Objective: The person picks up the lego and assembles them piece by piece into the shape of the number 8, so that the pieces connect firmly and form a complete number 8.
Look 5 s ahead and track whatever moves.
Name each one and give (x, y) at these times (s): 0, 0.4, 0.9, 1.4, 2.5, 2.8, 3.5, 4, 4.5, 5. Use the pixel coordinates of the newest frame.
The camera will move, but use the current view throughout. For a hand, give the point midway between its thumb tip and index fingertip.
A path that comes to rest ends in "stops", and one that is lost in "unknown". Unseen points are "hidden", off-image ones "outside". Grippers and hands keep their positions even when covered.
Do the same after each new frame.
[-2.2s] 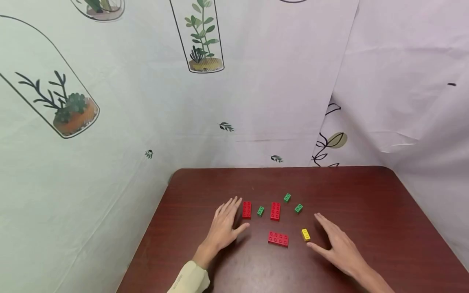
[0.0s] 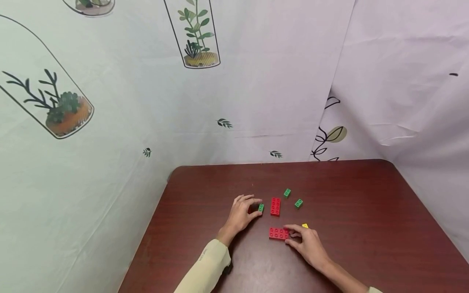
small green lego brick: (261, 208) (262, 210) (267, 220) (269, 229) stops
left hand: (259, 210) (262, 213) (267, 223) (269, 233) stops
right hand: (282, 237) (283, 237) (282, 236) (282, 236) (281, 236) (281, 236) (281, 235) (282, 235) (283, 233) (290, 223)

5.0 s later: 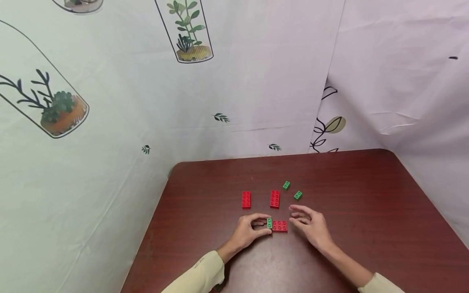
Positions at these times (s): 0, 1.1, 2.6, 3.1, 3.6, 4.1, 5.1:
small green lego brick: (298, 195) (298, 195) (299, 194) (299, 192) (289, 206) (285, 219) (284, 224)
right hand: (289, 216) (300, 194) (298, 196) (298, 194) (286, 209) (283, 222) (281, 228)

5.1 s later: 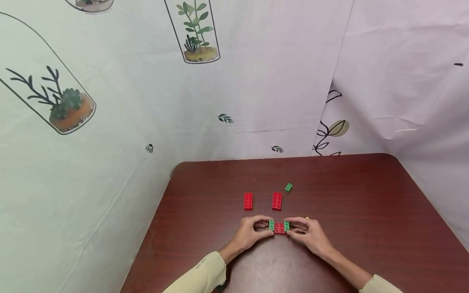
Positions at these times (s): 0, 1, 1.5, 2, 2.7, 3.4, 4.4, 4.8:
left hand: (272, 230) (272, 230) (272, 230) (272, 230) (272, 231) (267, 221) (243, 203) (245, 205)

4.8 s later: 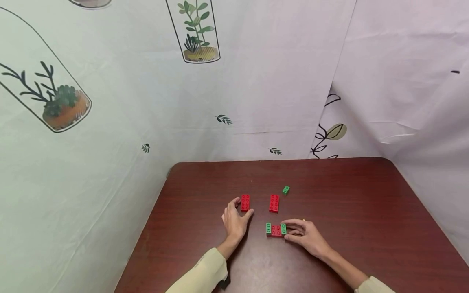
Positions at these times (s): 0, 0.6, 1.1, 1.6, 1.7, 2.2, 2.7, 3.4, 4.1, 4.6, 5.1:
large red lego brick: (245, 203) (245, 202) (247, 202) (247, 203) (248, 203) (253, 203) (268, 214) (275, 224) stops
left hand: (243, 206) (243, 206) (243, 208) (242, 205) (242, 204) (247, 205) (260, 214) (268, 224) stops

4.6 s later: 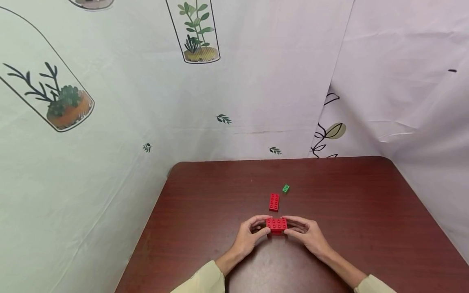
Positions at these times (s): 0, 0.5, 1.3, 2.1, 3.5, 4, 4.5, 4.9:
right hand: (283, 226) (282, 227) (281, 228) (281, 227) (280, 229) (280, 229) (286, 222) (299, 221)

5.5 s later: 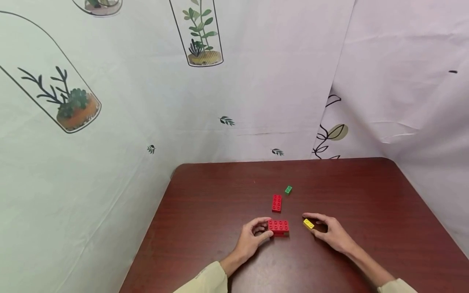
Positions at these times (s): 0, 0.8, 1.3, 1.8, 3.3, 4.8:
small yellow lego brick: (309, 224) (308, 224) (307, 224) (306, 222) (287, 222) (286, 223)
right hand: (305, 226) (306, 226) (305, 227) (303, 226) (284, 226) (282, 227)

